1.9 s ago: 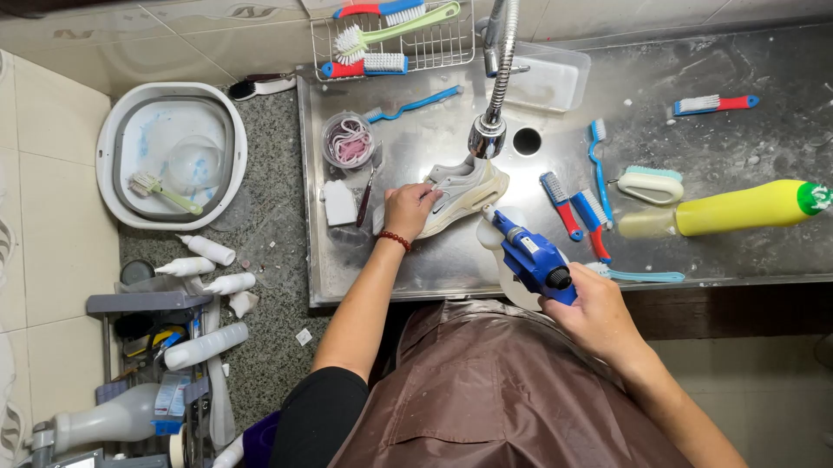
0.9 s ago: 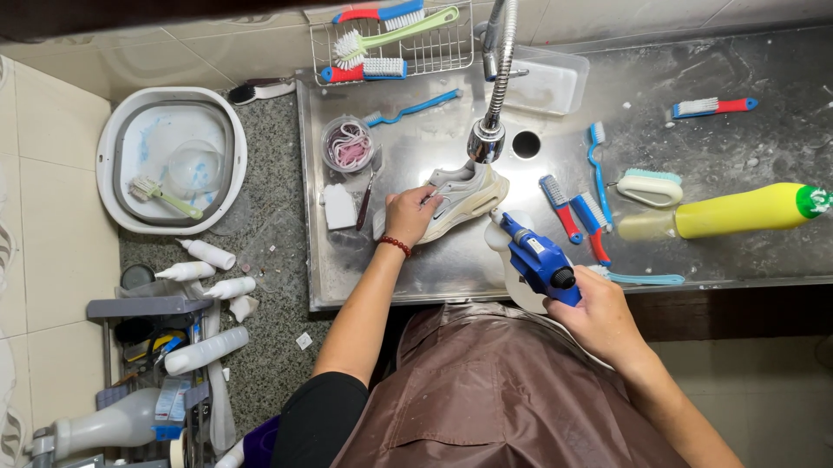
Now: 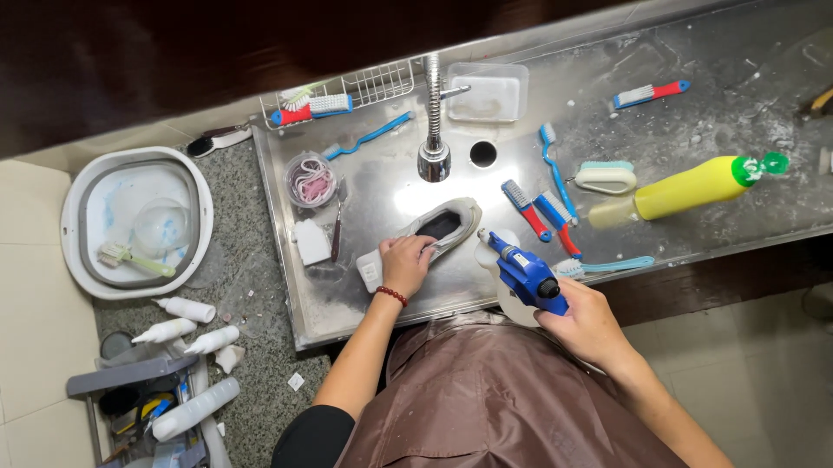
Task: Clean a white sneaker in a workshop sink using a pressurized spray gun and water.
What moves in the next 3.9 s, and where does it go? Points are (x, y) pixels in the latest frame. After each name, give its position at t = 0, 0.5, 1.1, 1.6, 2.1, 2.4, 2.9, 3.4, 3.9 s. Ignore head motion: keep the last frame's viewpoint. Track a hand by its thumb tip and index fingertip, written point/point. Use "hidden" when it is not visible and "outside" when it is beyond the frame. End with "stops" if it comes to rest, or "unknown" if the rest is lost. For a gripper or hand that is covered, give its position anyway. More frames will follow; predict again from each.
white sneaker: (433, 237) (437, 234) (420, 230) (421, 231) (414, 230) stops
left hand: (434, 250)/(433, 245) (438, 264)/(434, 244) (426, 266)/(406, 224) (431, 268)/(406, 227) (429, 271)/(401, 230) stops
right hand: (539, 316)/(535, 288) (547, 315)/(551, 300) (551, 315)/(550, 294) (544, 314)/(541, 294) (537, 317)/(536, 297) (536, 319)/(538, 302) (538, 327)/(538, 306) (538, 329)/(536, 308) (537, 328)/(542, 312)

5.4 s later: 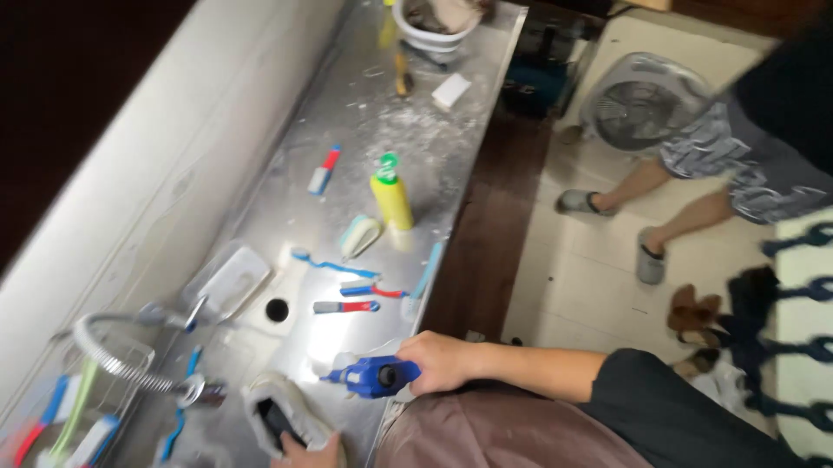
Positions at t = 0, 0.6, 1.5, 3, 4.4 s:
white sneaker: hidden (259, 428) (232, 447) (240, 446) (242, 440)
blue spray gun with white bottle: (371, 377) (370, 381) (341, 398) (333, 382) (336, 385)
right hand: (416, 389)/(408, 374) (401, 396)/(388, 381) (376, 408)/(370, 394) (366, 398)/(360, 381) (370, 394)/(369, 376)

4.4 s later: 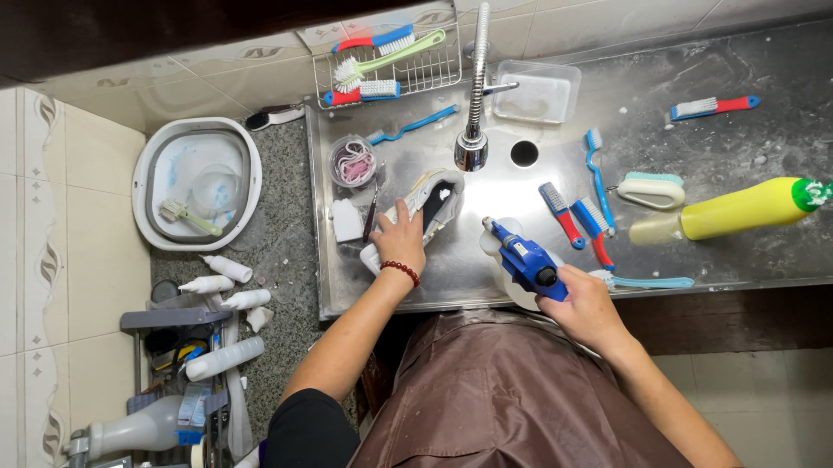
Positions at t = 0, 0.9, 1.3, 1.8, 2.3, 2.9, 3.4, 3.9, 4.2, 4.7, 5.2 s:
white sneaker: (423, 212) (424, 212) (422, 218) (420, 224) (414, 232) (412, 236) (411, 223) (422, 220) (422, 219) (430, 201) (448, 195)
blue spray gun with white bottle: (527, 263) (536, 261) (534, 263) (517, 256) (497, 242) (498, 245) (521, 249) (523, 254) (536, 254) (563, 252) (572, 256)
left hand: (411, 240)/(418, 212) (414, 244)/(418, 213) (424, 262)/(413, 212) (427, 270)/(404, 223) (420, 279)/(405, 250) (420, 291)/(399, 258) (413, 271)/(380, 243) (409, 265)/(400, 233) (404, 257)/(404, 228) (428, 228)/(398, 191) (437, 223)/(428, 194)
right hand: (541, 298)/(553, 288) (546, 300)/(547, 282) (541, 302)/(545, 284) (525, 292)/(530, 280) (511, 279)/(517, 275) (517, 280)/(519, 268) (535, 286)/(536, 273) (535, 291)/(533, 273) (545, 293)/(545, 277) (567, 295)/(571, 280) (574, 298)/(577, 278)

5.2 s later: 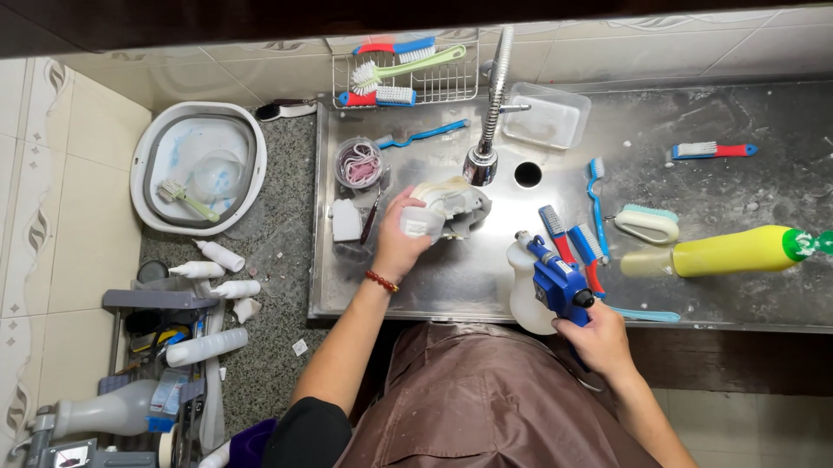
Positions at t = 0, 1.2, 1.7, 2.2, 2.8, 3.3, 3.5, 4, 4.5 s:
white sneaker: (442, 211) (406, 218) (419, 237) (429, 217) (430, 220) stops
blue spray gun with white bottle: (558, 281) (531, 302) (542, 300) (530, 300) (526, 298) (527, 296) (527, 296) (532, 287) (534, 287)
left hand: (429, 237)/(423, 207) (389, 245)/(369, 217) (398, 246)/(384, 222) (416, 254)/(403, 233) (419, 262)/(404, 241) (416, 263)/(400, 241) (414, 263)/(398, 241) (413, 264)/(397, 242) (415, 265)/(395, 249)
right hand: (558, 322)/(562, 303) (532, 336)/(532, 311) (539, 336)/(544, 316) (537, 339)/(540, 317) (533, 335)/(539, 318) (537, 333)/(539, 314) (536, 333)/(538, 314) (539, 325)/(543, 309) (541, 324)/(545, 307)

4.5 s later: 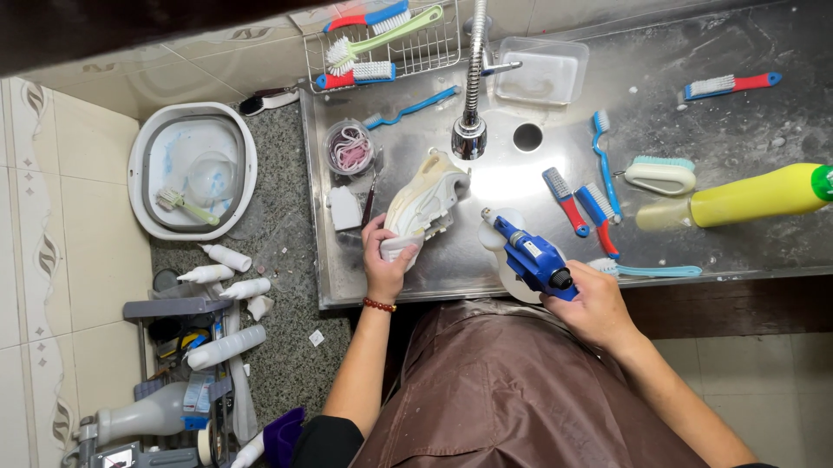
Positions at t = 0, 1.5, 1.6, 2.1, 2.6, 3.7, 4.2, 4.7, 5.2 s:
white sneaker: (420, 203) (420, 201) (419, 200) (417, 203) (421, 208) (419, 208) (422, 211) (418, 214) (406, 218)
blue spray gun with white bottle: (535, 260) (526, 284) (526, 285) (528, 286) (529, 281) (533, 275) (540, 273) (541, 269) (534, 270)
left hand: (414, 247)/(392, 233) (396, 240)/(397, 207) (395, 240)/(397, 208) (392, 243)/(393, 209) (394, 250)/(394, 212) (391, 249)/(394, 213) (389, 254)/(395, 215) (382, 250)/(398, 222) (370, 236)/(405, 225)
right hand: (545, 298)/(549, 280) (547, 322)/(549, 297) (547, 323)/(550, 298) (546, 324)/(550, 299) (546, 318)/(548, 291) (544, 314)/(549, 291) (548, 314)/(551, 291) (547, 311)/(549, 287) (540, 307)/(542, 284)

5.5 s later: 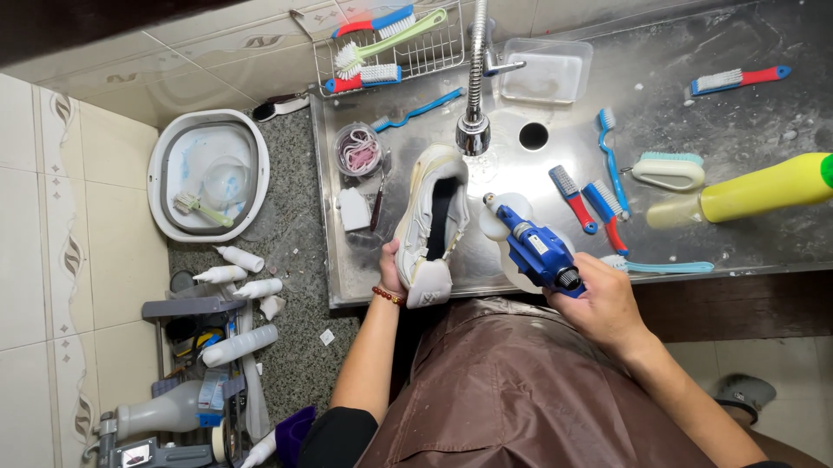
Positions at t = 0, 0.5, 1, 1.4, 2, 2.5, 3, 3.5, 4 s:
white sneaker: (431, 221) (432, 220) (432, 222) (432, 233) (432, 234) (446, 228) (462, 228) (451, 218) (452, 217)
blue spray gun with white bottle: (539, 254) (540, 256) (542, 251) (553, 259) (549, 260) (545, 269) (536, 274) (548, 270) (543, 269)
left hand: (391, 238)/(418, 227) (394, 239)/(420, 226) (393, 239)/(419, 229) (400, 230)/(435, 234) (409, 239)/(399, 226) (442, 237)/(432, 236) (451, 234)/(442, 234) (443, 227)/(433, 227) (443, 228)/(435, 225)
right hand: (548, 291)/(557, 275) (547, 294)/(555, 274) (550, 292)/(554, 272) (561, 299)/(564, 278) (558, 298)/(561, 280) (556, 307)/(562, 291) (555, 311)/(557, 294) (571, 314)/(576, 298) (564, 311)/(567, 297)

